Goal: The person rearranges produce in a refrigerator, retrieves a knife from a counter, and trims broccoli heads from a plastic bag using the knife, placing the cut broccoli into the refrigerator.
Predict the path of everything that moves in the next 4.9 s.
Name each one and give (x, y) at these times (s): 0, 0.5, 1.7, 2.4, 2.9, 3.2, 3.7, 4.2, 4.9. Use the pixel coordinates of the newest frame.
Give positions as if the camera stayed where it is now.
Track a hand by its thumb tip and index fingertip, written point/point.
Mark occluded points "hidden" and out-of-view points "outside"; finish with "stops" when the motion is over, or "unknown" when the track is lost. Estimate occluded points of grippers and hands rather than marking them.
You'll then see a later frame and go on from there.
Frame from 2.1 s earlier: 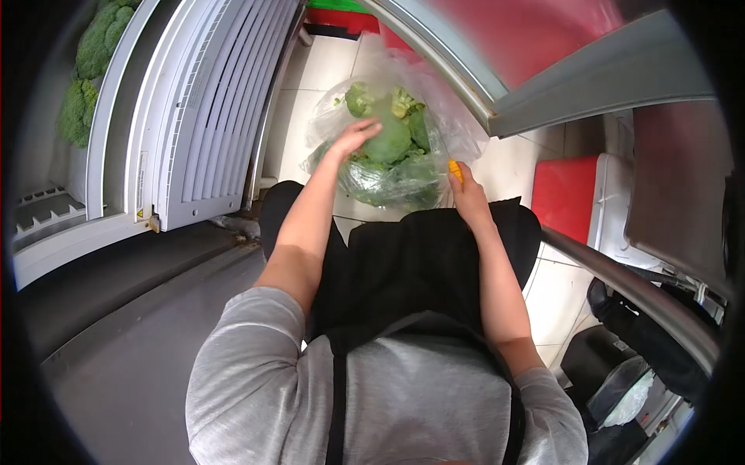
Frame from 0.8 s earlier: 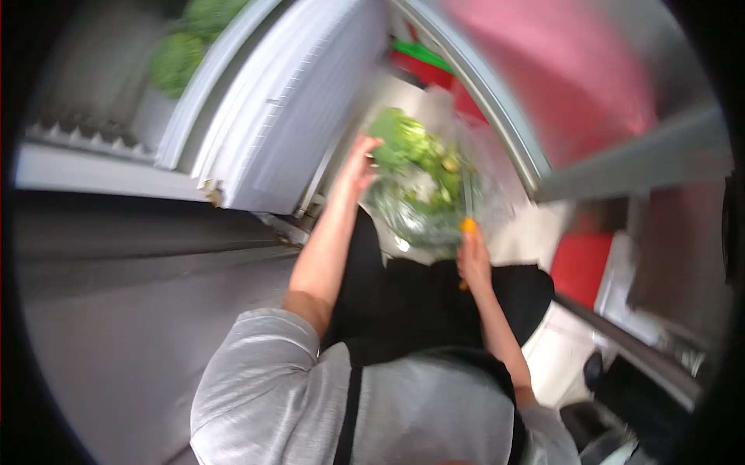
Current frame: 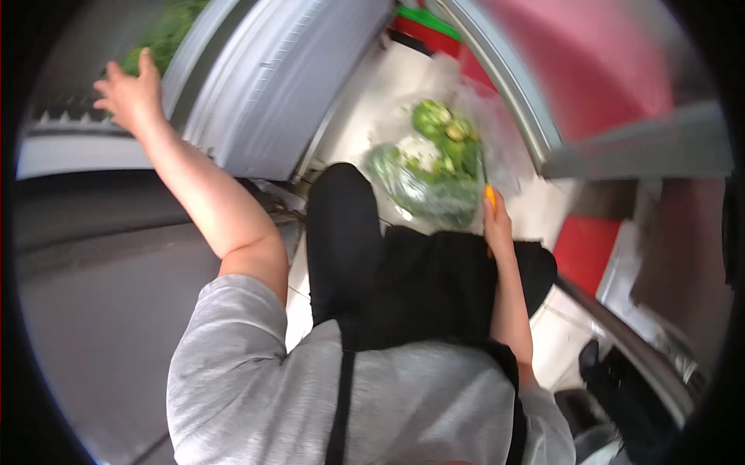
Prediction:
knife with orange handle: (489, 189) (511, 192) (464, 204) (473, 200) (477, 200) (479, 197) (481, 207) stops
broccoli head: (462, 153) (470, 148) (414, 132) (339, 6) hidden hidden hidden hidden hidden
left hand: (169, 50)/(145, 47) (479, 165)/(468, 150) (389, 119)/(393, 109) (315, 12)/outside (123, 12)/(113, 18) outside (432, 109)/(416, 111) (442, 127)/(418, 119) (437, 114)/(409, 111)
right hand: (487, 201)/(492, 191) (502, 202)/(518, 191) (468, 209)/(471, 197) (472, 210)/(476, 200) (476, 211)/(482, 202) (477, 209)/(483, 201) (477, 223)/(487, 210) (472, 221)/(483, 207) (473, 225)/(484, 213)

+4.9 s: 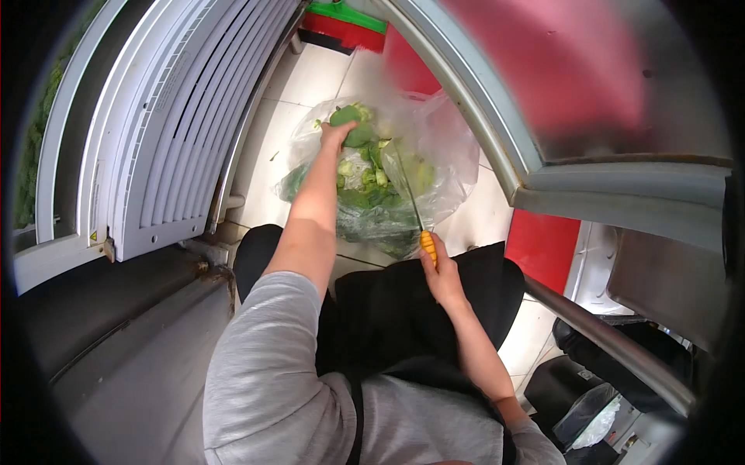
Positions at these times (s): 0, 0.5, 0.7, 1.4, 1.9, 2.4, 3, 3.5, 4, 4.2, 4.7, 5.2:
knife with orange handle: (425, 232) (413, 229) (395, 226) (407, 221) (418, 221) (423, 234) (436, 247) (420, 243) (419, 246) (412, 244) stops
broccoli head: (353, 126) (310, 140) (304, 154) (296, 149) hidden hidden hidden hidden hidden hidden hidden hidden
broccoli head: hidden hidden hidden hidden hidden hidden hidden (371, 200) (359, 191) (362, 201) (355, 179) (357, 183)
left hand: (360, 122)/(327, 121) (306, 130)/(293, 132) (292, 153)/(283, 135) (302, 153)/(287, 111) unknown
right hand: (423, 253)/(433, 235) (413, 248)/(417, 229) (396, 253)/(400, 224) (424, 238)/(424, 213) (422, 234)/(422, 224) (440, 248)/(426, 247) (451, 258)/(437, 260) (425, 253)/(418, 254) (419, 259)/(415, 253) (410, 258)/(408, 250) (410, 268)/(411, 256) (406, 267)/(411, 251)

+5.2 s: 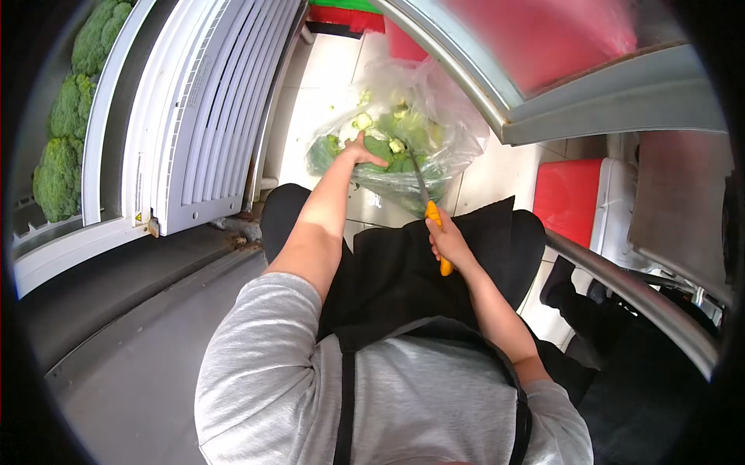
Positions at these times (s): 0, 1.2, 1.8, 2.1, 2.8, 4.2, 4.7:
knife with orange handle: (430, 205) (403, 203) (401, 194) (417, 178) (423, 192) (446, 194) (442, 192)
broccoli head: (380, 152) (333, 117) (334, 127) (335, 128) (265, 30) (92, 47) (92, 47)
left hand: (385, 168)/(360, 131) (333, 123)/(301, 112) (336, 134)/(304, 120) (336, 135)/(306, 122) (253, 61)/(202, 27) (376, 188)/(376, 186) (399, 160)/(380, 155)
right hand: (426, 223)/(432, 209) (408, 217)/(407, 207) (406, 210)/(412, 188) (415, 207)/(421, 186) (422, 205)/(424, 192) (444, 211)/(447, 200) (440, 210)/(447, 195)

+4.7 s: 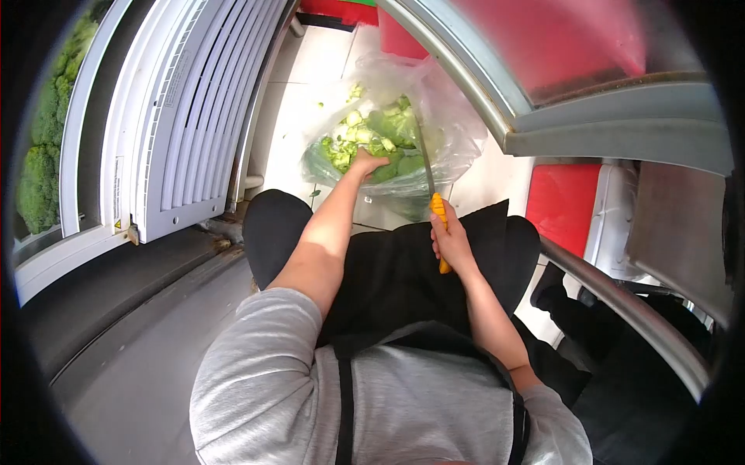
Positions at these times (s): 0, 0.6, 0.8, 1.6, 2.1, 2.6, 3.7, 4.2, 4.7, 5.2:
knife with orange handle: (434, 196) (437, 195) (435, 196) (392, 209) (413, 194) (414, 191) (435, 187) (418, 180) (420, 187) (418, 189)
broccoli head: (383, 164) (368, 154) (362, 152) (315, 123) hidden hidden hidden hidden hidden hidden
broccoli head: hidden hidden hidden hidden hidden hidden (392, 173) (313, 121) (267, 44) hidden
left hand: (389, 160)/(370, 154) (361, 167)/(384, 147) (362, 170)/(371, 132) (290, 131)/(302, 118) unknown
right hand: (432, 216)/(439, 200) (432, 216)/(440, 201) (432, 218)/(440, 203) (393, 224)/(397, 204) (415, 209)/(423, 188) (412, 209)/(416, 194) (432, 210)/(441, 193) (407, 222)/(418, 182) (421, 206)/(424, 189) (419, 207)/(424, 190)

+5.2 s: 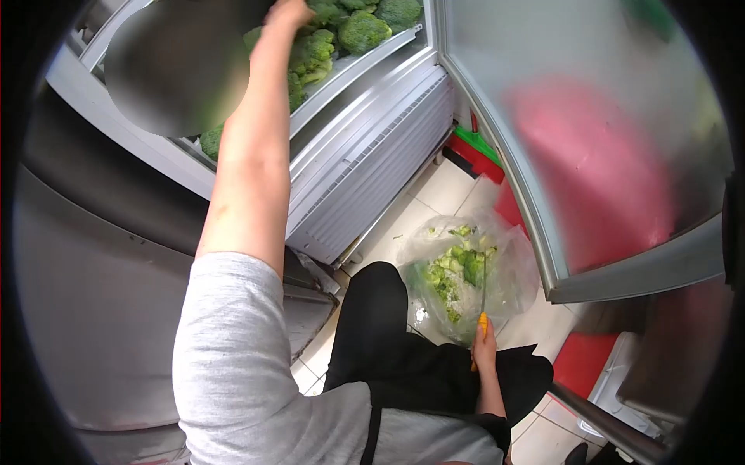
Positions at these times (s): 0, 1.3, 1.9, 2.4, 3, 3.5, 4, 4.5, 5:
knife with orange handle: (483, 315) (495, 328) (499, 312) (482, 316) (475, 317) (472, 323) (493, 341) stops
broccoli head: (319, 12) hidden (302, 16) stops
broccoli head: (474, 267) (475, 269) (445, 247) (457, 229) (215, 48) hidden hidden hidden hidden
broccoli head: hidden hidden hidden hidden hidden hidden (465, 319) (466, 321) (457, 271)
left hand: (316, 13)/outside (479, 263)/(465, 265) (451, 267)/(431, 249) (450, 258)/(448, 243) (248, 65)/(209, 59) (265, 62)/(228, 63) (452, 339)/(457, 339) (475, 332)/(474, 315) (454, 290)/(439, 277)
right hand: (479, 327)/(485, 318) (491, 339)/(489, 335) (483, 332)/(498, 312) (477, 329)/(480, 321) (472, 331)/(478, 320) (474, 332)/(469, 334) (491, 350)/(488, 348) (491, 349)/(489, 345) (493, 347)/(491, 342)

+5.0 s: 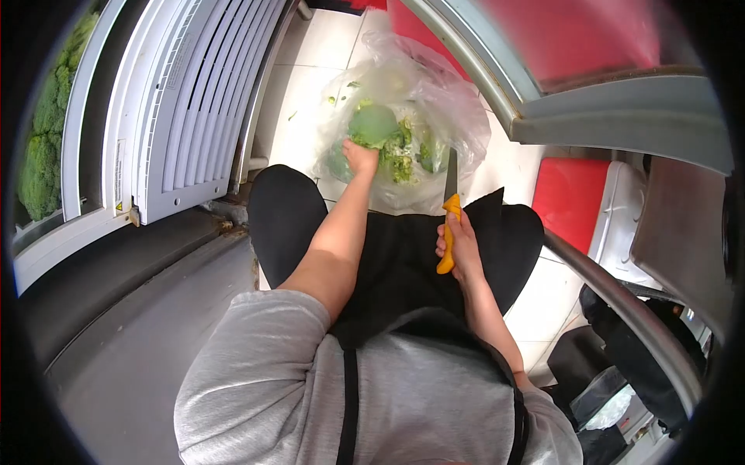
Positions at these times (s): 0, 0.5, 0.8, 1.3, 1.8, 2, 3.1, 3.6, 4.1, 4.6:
knife with orange handle: (452, 199) (438, 201) (393, 187) (393, 179) (403, 182) (403, 180) (406, 175) (411, 180) (459, 181) (464, 180)
broccoli head: (374, 126) (385, 127) (322, 113) (305, 102) hidden hidden hidden hidden hidden hidden
left hand: (379, 148)/(355, 140) (379, 133)/(364, 104) (321, 118)/(295, 101) (307, 115)/(281, 94) unknown
right hand: (451, 215)/(447, 207) (435, 226)/(440, 207) (396, 215)/(405, 184) (399, 213)/(399, 192) (405, 202)/(410, 181) (408, 199)/(414, 176) (411, 195)/(417, 176) (411, 200)/(415, 185) (459, 197)/(459, 186) (459, 195)/(460, 185)

